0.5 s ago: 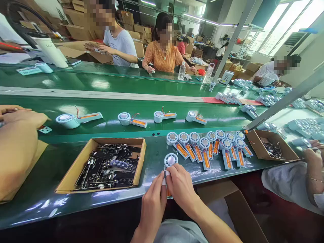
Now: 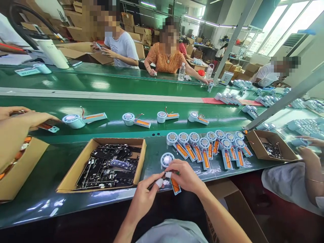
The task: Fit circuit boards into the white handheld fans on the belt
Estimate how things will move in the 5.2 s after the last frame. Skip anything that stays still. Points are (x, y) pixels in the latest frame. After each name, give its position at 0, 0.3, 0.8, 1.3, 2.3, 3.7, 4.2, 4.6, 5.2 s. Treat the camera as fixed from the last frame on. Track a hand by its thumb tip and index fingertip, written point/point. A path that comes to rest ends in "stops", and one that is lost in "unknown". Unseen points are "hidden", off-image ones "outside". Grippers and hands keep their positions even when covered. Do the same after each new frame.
white handheld fan with orange battery: (170, 171) (172, 173) (170, 179) (170, 180) (167, 174) (159, 167) (162, 156) stops
black circuit board: hidden hidden hidden (185, 187) (168, 188) (162, 174) (165, 164) stops
left hand: (161, 179)/(166, 174) (161, 179)/(166, 172) (170, 168)/(175, 178) (175, 179)/(176, 175) (166, 175)/(168, 171) (161, 171)/(164, 168) (156, 170)/(157, 166) (159, 178)/(162, 173) (163, 180)/(165, 177)
right hand: (169, 173)/(163, 176) (169, 171)/(166, 175) (170, 186)/(171, 184) (179, 180)/(179, 180) (170, 195)/(172, 200) (167, 187)/(164, 168) (172, 169)/(174, 152) (222, 154)/(221, 147) (224, 155)/(220, 152)

